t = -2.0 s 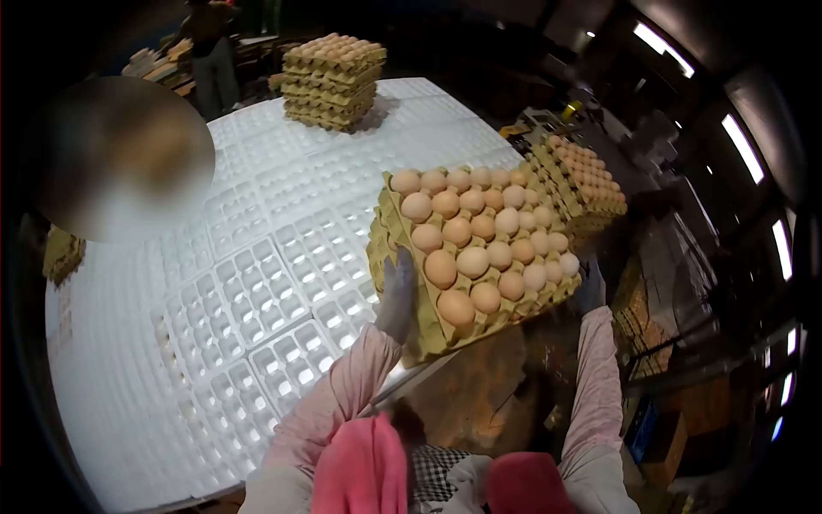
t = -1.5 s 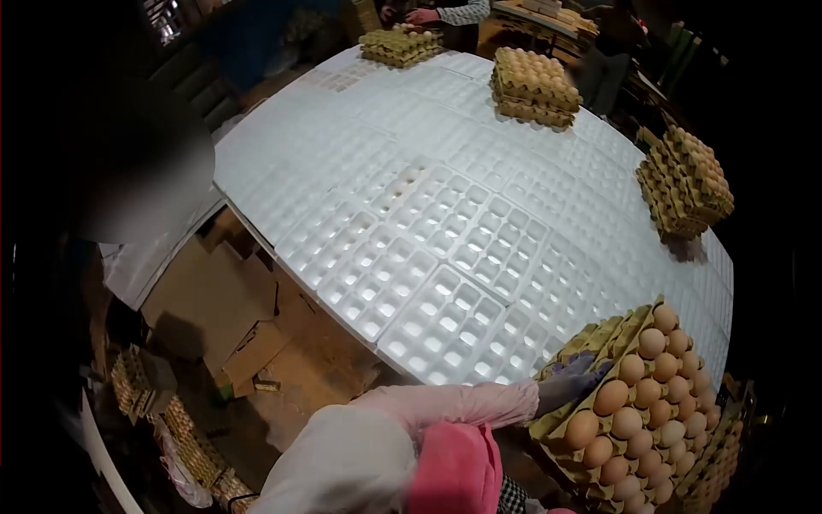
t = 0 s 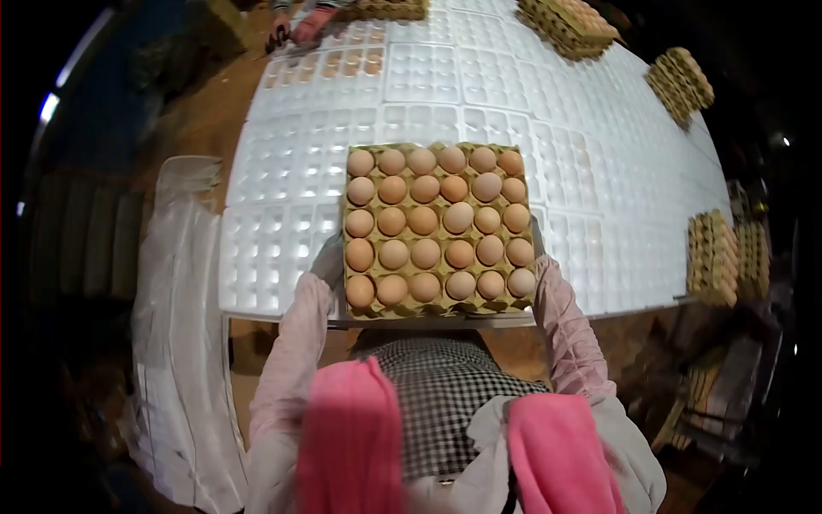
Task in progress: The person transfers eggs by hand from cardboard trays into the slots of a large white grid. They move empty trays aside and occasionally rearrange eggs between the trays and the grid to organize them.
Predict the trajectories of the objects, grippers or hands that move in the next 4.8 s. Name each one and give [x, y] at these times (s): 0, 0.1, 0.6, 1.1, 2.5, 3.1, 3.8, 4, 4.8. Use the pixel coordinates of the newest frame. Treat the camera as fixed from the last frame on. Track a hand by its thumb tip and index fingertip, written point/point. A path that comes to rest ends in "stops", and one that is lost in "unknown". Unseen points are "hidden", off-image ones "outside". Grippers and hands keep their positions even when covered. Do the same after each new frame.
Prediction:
brown egg: [360, 290] [361, 291] [321, 265] [329, 303] [268, 295] [278, 298] stops
brown egg: [491, 284] [494, 286] [548, 271] [572, 297] [323, 301] [314, 299] stops
brown egg: [392, 290] [392, 289] [392, 289] [345, 268] [288, 282] stops
pale egg: [521, 283] [522, 282] [522, 282] [577, 268] [314, 269] [303, 272] stops
brown egg: hidden [460, 284] [460, 284] [460, 284] [460, 284] [428, 287] [529, 302] [492, 306] [325, 316]
brown egg: hidden [515, 248] [515, 248] [515, 248] [515, 248] [515, 248] [509, 262] [512, 219] [320, 310]
brown egg: hidden [426, 252] [426, 252] [426, 252] [426, 252] [426, 252] [428, 253] [423, 249] [220, 273]
left hand: [355, 231]/[362, 224] [340, 235]/[345, 231] [312, 269]/[323, 249] [344, 283]/[340, 250] [274, 316]/[280, 295] [283, 265]/[281, 248] [421, 257]/[425, 228] [424, 264]/[430, 230] [213, 281]/[207, 266]
right hand: [490, 222]/[488, 217] [532, 208]/[529, 202] [549, 282]/[552, 264] [582, 287]/[584, 261] [311, 295]/[310, 274] [423, 305]/[412, 283] [514, 291]/[517, 262] [500, 265]/[499, 237] [281, 330]/[282, 294]

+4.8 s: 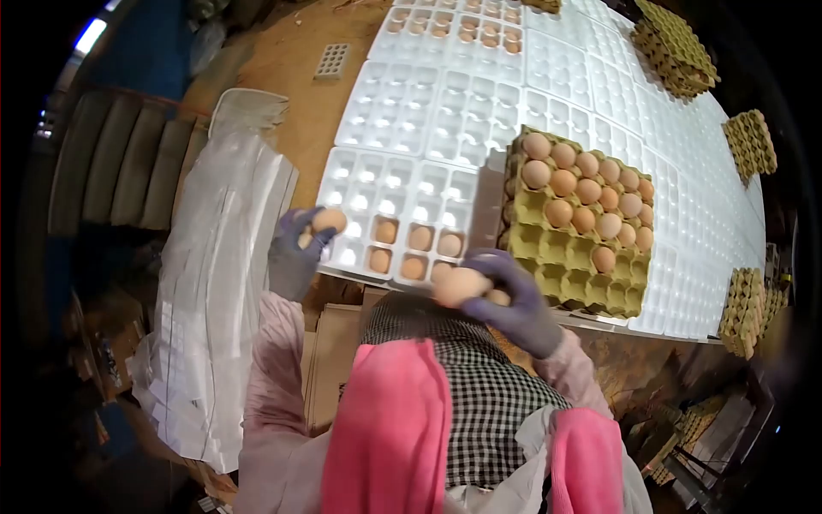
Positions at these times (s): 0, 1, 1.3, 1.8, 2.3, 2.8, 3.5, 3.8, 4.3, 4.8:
brown egg: [564, 155] [564, 155] [564, 155] [564, 155] [564, 155] [564, 155] [564, 155] [564, 155] [564, 155] [559, 118]
left hand: [328, 230]/[320, 211] [342, 208]/[344, 191] [535, 196]/[559, 174] [567, 229]/[578, 207] [562, 198]/[567, 173] [335, 197]/[330, 181] [377, 157]/[383, 143] [387, 157]/[387, 147] [546, 143]/[544, 125] [576, 122]/[565, 100]
right hand: [463, 311]/[468, 269] [451, 218]/[451, 185] [614, 238]/[615, 216] [622, 272]/[626, 249] [627, 241]/[629, 228] [430, 213]/[432, 185] [389, 185]/[393, 164] [584, 233]/[582, 207] [652, 255]/[656, 234] [654, 231]/[657, 206]

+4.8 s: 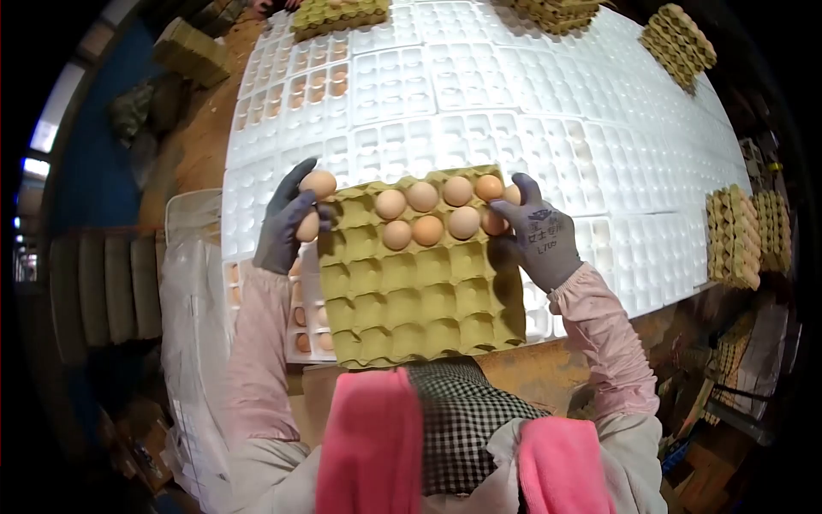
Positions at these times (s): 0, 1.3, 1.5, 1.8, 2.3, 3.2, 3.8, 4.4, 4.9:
cardboard egg tray: [421, 267] [421, 267] [421, 267] [421, 267] [421, 267] [421, 267] [421, 267] [417, 265] [656, 137]
brown egg: [397, 234] [397, 234] [397, 234] [397, 234] [397, 234] [397, 234] [397, 234] [431, 243] [673, 118]
brown egg: [488, 188] [488, 188] [488, 188] [488, 188] [488, 188] [249, 226] hidden hidden hidden
left hand: [314, 191]/[317, 162] [249, 234]/[245, 221] [238, 235]/[232, 221] [275, 194]/[280, 181] [401, 139]/[407, 134] [222, 221]/[217, 218] [233, 200]/[233, 185] [313, 269]/[309, 225] [362, 338]/[361, 316]
right hand: [510, 237]/[499, 205] [253, 219]/[254, 195] [234, 245]/[233, 225] [421, 242]/[411, 222] [468, 246]/[466, 217] [245, 240]/[251, 210] [232, 200]/[233, 186] [508, 285]/[521, 285] [655, 205]/[658, 197]

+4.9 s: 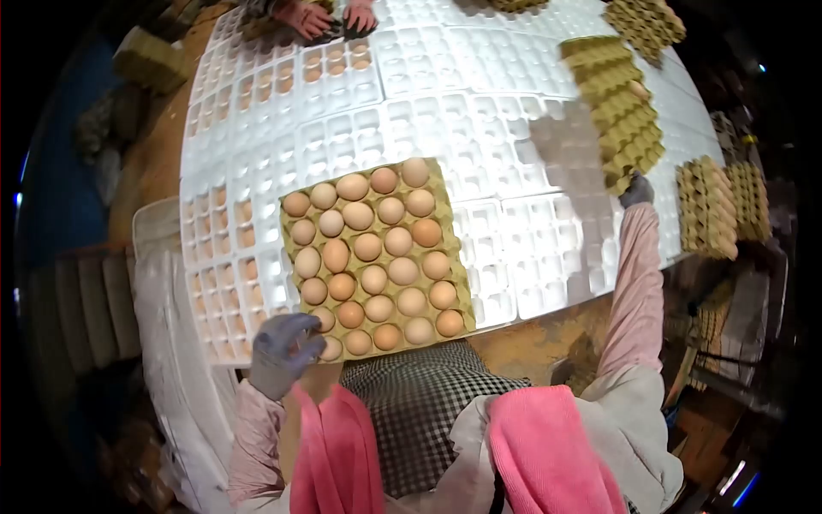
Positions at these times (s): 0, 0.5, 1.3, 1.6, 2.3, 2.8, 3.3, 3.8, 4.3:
brown egg: [327, 347] [305, 348] [283, 348] [321, 323] hidden hidden hidden hidden hidden
brown egg: [450, 323] [450, 323] [502, 289] [430, 268] hidden hidden hidden hidden hidden
brown egg: [443, 294] [443, 294] [487, 254] [442, 236] [266, 202] hidden hidden hidden hidden
brown egg: [297, 203] [297, 203] [297, 203] [297, 203] [297, 203] [297, 203] [281, 200] [259, 239] hidden
brown egg: [303, 231] [303, 231] [303, 231] [303, 231] [303, 231] [303, 231] [303, 231] [284, 227] [285, 237]
left hand: [315, 338]/[312, 316] [303, 362]/[287, 336] [300, 346]/[290, 317] [321, 340]/[315, 312] [252, 234]/[253, 218] [241, 186]/[241, 168] [272, 207]/[275, 186] [266, 235]/[271, 211] [305, 273]/[300, 247]
right hand: [620, 178]/[623, 170] [487, 293]/[480, 272] [473, 282]/[470, 252] [442, 281]/[433, 254] [262, 200]/[260, 187] [271, 176]/[271, 157] [315, 210]/[310, 193] [322, 224]/[321, 210] [358, 189]/[350, 171]

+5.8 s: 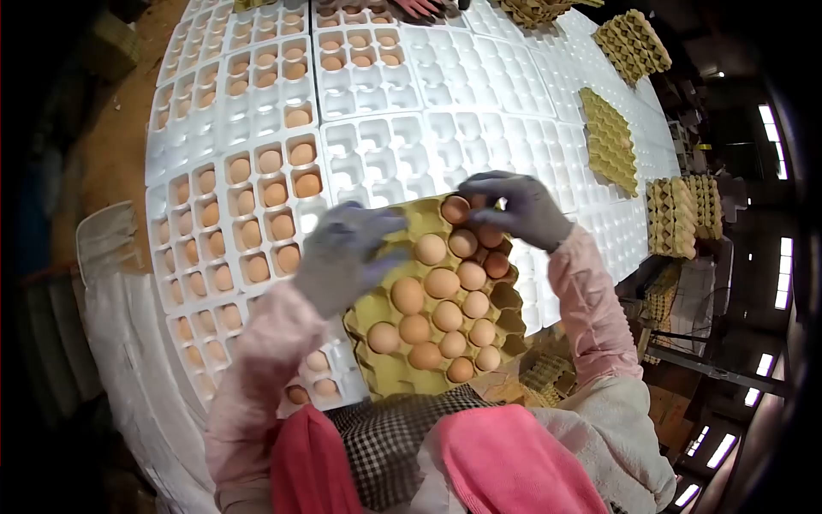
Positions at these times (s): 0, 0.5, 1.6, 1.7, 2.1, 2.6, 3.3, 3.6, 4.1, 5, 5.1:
brown egg: hidden hidden hidden hidden hidden [372, 287] [445, 321] [384, 387] hidden hidden hidden
brown egg: hidden hidden hidden hidden hidden hidden [557, 272] [528, 266] [476, 308] hidden hidden
brown egg: hidden hidden hidden hidden hidden hidden [511, 274] [512, 274] [490, 274] [271, 81] hidden
left hand: [385, 246]/[389, 223] [476, 249]/[472, 229] [163, 206]/[157, 189] [160, 193]/[156, 170] [155, 131]/[154, 118] [162, 131]/[158, 115] [423, 320]/[427, 285] [377, 356]/[365, 325] [414, 346]/[406, 314] [219, 125]/[216, 110] [231, 96]/[228, 85]
right hand: [471, 214]/[460, 190] [508, 241]/[500, 221] [225, 173]/[228, 139] [177, 172]/[179, 144] [169, 143]/[168, 131] [199, 304]/[194, 280] [559, 254]/[539, 242] [518, 276]/[513, 246] [487, 314]/[487, 295] [259, 110]/[259, 96] [252, 103]/[254, 93]

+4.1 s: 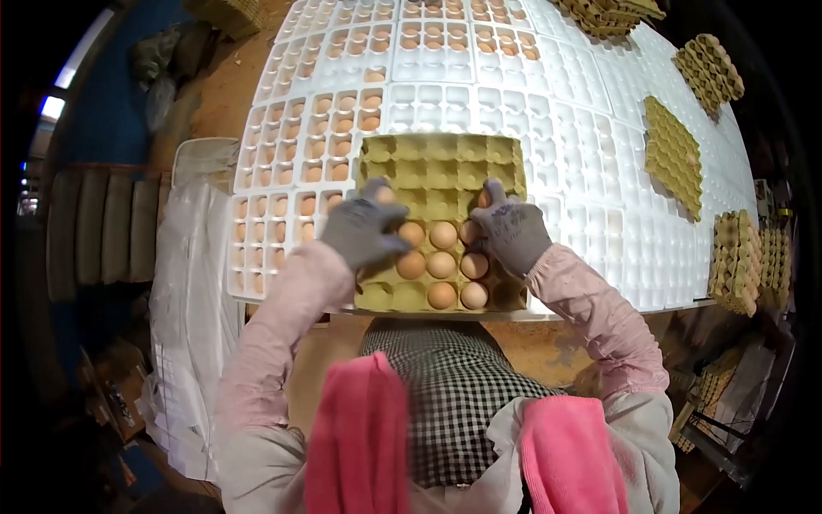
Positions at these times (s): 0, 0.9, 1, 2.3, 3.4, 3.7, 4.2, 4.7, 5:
cardboard egg tray: [441, 222] [441, 222] [441, 222] [441, 222] [441, 222] [441, 222] [441, 222] [248, 198] [246, 238]
brown egg: [485, 198] [356, 48] hidden hidden hidden hidden hidden hidden hidden
left hand: [395, 236]/[399, 210] [315, 73]/[316, 64] [327, 55]/[326, 48] [410, 248]/[408, 232] [553, 314]/[559, 296] [563, 290]/[560, 268] [553, 305]/[564, 261] [291, 301]/[301, 264] [264, 305]/[270, 279]
right hand: [480, 242]/[484, 223] [344, 66]/[347, 58] [341, 62]/[345, 57] [479, 275]/[473, 252] [578, 312]/[589, 293] [608, 306]/[616, 287] [607, 293]/[609, 279] [549, 258]/[551, 236] [515, 243]/[524, 226]

